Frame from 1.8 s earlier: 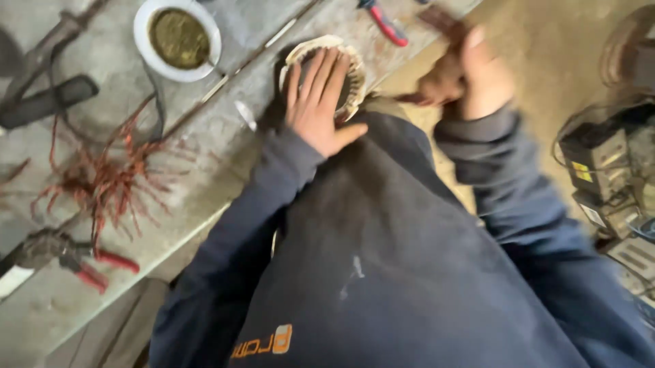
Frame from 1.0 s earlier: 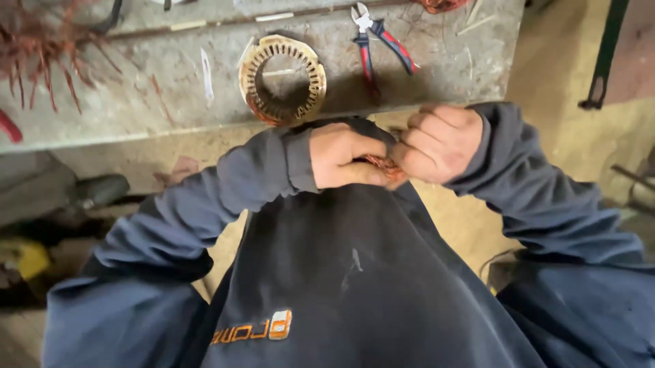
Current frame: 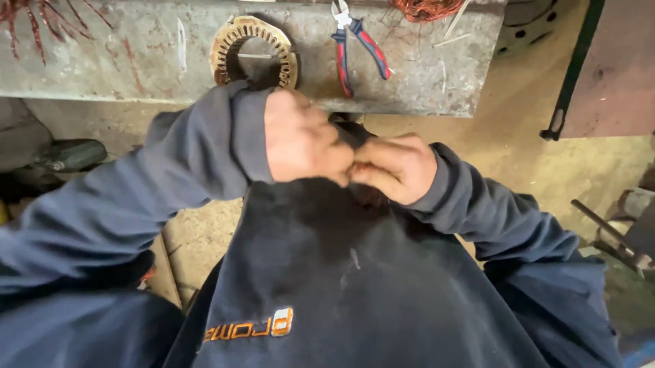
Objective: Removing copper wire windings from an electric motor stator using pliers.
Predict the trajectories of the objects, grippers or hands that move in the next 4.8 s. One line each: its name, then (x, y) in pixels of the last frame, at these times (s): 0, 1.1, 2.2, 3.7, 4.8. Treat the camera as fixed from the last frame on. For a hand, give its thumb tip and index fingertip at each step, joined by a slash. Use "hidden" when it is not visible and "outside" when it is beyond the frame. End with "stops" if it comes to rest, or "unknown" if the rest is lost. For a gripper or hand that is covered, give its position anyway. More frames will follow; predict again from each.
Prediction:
bundle of copper wire strands: (356, 176) outside (402, 75) (393, 61) (405, 56)
left hand: (343, 178)/(326, 151) (315, 121)/(312, 91) (388, 106)/(368, 99) (377, 86)/(366, 104) (388, 51)/(385, 43)
right hand: (359, 162)/(359, 153) outside (431, 67)/(422, 54) (398, 56)/(383, 25) (418, 58)/(404, 63)

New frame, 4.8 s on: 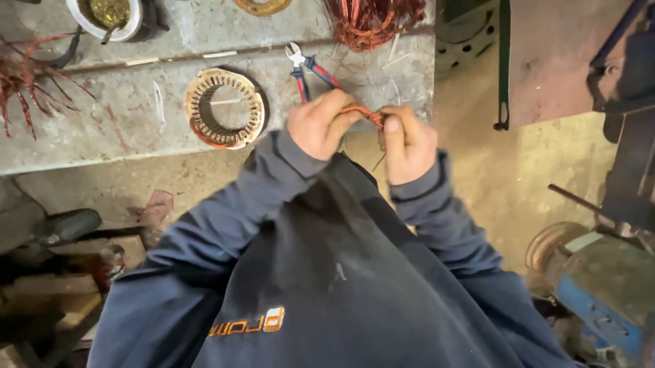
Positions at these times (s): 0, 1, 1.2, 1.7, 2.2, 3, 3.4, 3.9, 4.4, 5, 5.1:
ring-shaped slotted motor stator: (226, 108) (226, 108) (226, 108) (197, 138) (209, 139) (215, 128) (231, 123) (233, 127) (252, 128) (243, 143) (243, 143)
bundle of copper wire strands: (368, 113) outside hidden hidden hidden hidden hidden hidden hidden hidden hidden
bundle of copper wire strands: hidden hidden hidden hidden (239, 151) (233, 141) (241, 139) (335, 140) (262, 145) (267, 139) (270, 143)
left hand: (353, 111)/(350, 104) (216, 147)/(208, 136) (210, 147)/(199, 126) (222, 161)/(233, 126) (231, 159)/(229, 138) (254, 167)/(223, 113) (265, 155)/(223, 103) (228, 146)/(230, 134) (223, 148)/(233, 140) unknown
right hand: (378, 116)/(370, 117) outside (423, 65)/(425, 64) (237, 175)/(246, 139) (240, 157)/(242, 142) (219, 147)/(234, 143) (237, 132)/(260, 138) (337, 122)/(348, 148) (259, 166)/(262, 146) (274, 156)/(274, 142) (270, 155)/(268, 149)

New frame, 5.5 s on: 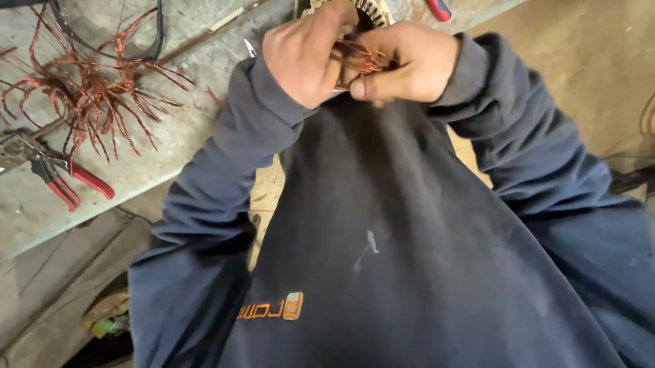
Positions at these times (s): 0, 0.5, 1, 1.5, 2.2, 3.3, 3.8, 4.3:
ring-shaped slotted motor stator: (346, 31) (328, 18) (312, 25) (311, 19) stops
bundle of copper wire strands: (362, 57) (377, 50) (374, 38) (372, 63) (372, 37) (385, 22) (383, 59) (418, 69)
left hand: (342, 54)/(347, 13) (353, 61)/(363, 12) (346, 46)/outside (349, 73)/(355, 65) (354, 39)/(358, 32) (389, 65)/(402, 27) (381, 84)/(378, 88) (374, 64)/(371, 58)
right hand: (357, 84)/(358, 80) (395, 82)/(367, 63) (378, 52)/(372, 12) (375, 48)/(379, 31) (378, 48)/(365, 34) (385, 43)/outside (382, 24)/(366, 12) (395, 60)/(406, 76)

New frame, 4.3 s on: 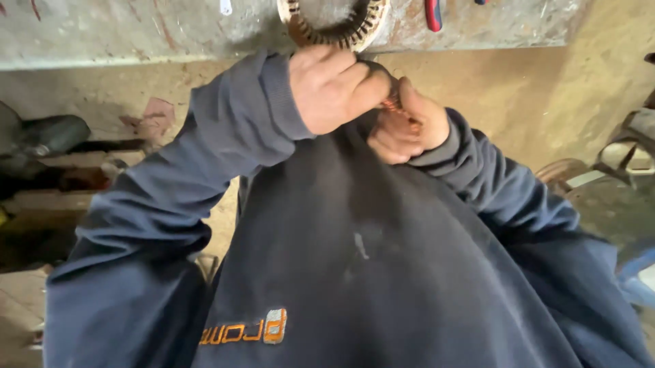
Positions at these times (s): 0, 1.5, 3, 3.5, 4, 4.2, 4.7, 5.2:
ring-shaped slotted motor stator: (333, 12) (333, 12) (172, 65) (220, 74) (203, 50) (204, 54) (186, 60) (154, 52)
red and blue cutting pliers: (445, 10) (445, 10) hidden hidden (375, 67) (345, 94) (259, 84) (225, 74)
bundle of copper wire strands: (394, 107) outside hidden hidden hidden hidden hidden hidden
thick copper winding coil: hidden hidden hidden (226, 80) (238, 65) (240, 55) (224, 59) (200, 56)
left hand: (361, 91)/(361, 85) (375, 67)/outside unknown
right hand: (386, 98)/(386, 113) outside/(473, 10) (214, 83)/(211, 59) unknown

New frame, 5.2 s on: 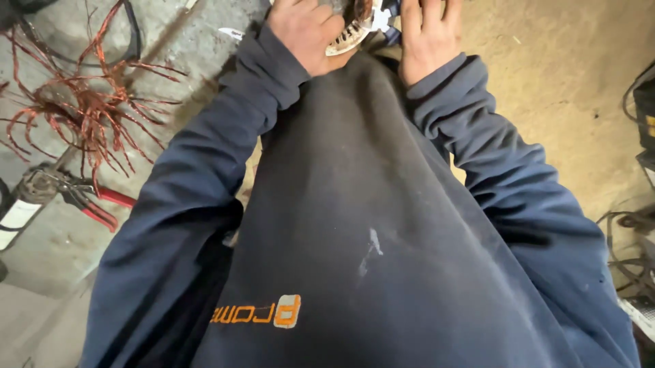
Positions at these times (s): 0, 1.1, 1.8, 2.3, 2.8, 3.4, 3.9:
ring-shaped slotted motor stator: (336, 16) (359, 9) (344, 19) (349, 22) (331, 30) (321, 7) outside
red and blue cutting pliers: (391, 22) (417, 44) (395, 61) (397, 49) (384, 45) (449, 71) outside
thick copper winding coil: (362, 12) (399, 13) (377, 16) (387, 27) (381, 26) (372, 24) outside
left hand: (348, 45)/(331, 31) (353, 64)/(335, 42) (339, 59)/(319, 43) (342, 68)/(325, 47) (334, 57)/(323, 48) (357, 72)/(337, 21) (368, 18)/(357, 11)
right hand: (419, 35)/outside (412, 77)/(416, 25) (395, 76)/(382, 64) (397, 68)/(407, 18) (397, 69)/(379, 44) (442, 105)/(422, 66) (500, 37)/(455, 2)

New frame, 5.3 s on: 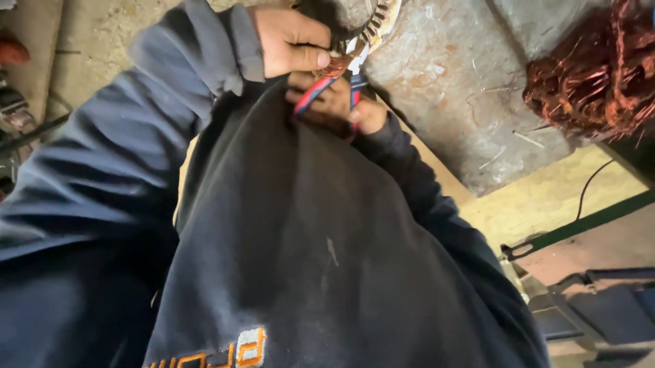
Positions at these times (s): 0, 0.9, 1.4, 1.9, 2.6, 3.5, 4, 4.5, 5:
ring-shaped slotted motor stator: (346, 15) (335, 15) (327, 21) (345, 20) (357, 28) outside outside outside outside
red and blue cutting pliers: (338, 82) (370, 96) (355, 89) (354, 81) (357, 96) (326, 68) (291, 81) (309, 82) (316, 84)
thick copper winding coil: (334, 67) (320, 67) (315, 63) (327, 64) (344, 79) (289, 61) (255, 56) (271, 53) (265, 48)
left hand: (325, 64)/(320, 61) (315, 55)/(313, 59) (310, 50)/(310, 55) (317, 27)/(319, 32) (337, 68)/(338, 73) (281, 73)/(271, 72) (257, 78)/(257, 46) (271, 74)/(270, 64) (260, 69)/(263, 56)
right hand: (355, 119)/(311, 73) (366, 130)/(349, 107) (378, 130)/(338, 85) (384, 121)/(337, 81) (374, 110)/(325, 82) (322, 81)/(345, 62) (273, 113)/(289, 66) (309, 106)/(297, 94) (317, 98)/(300, 84)

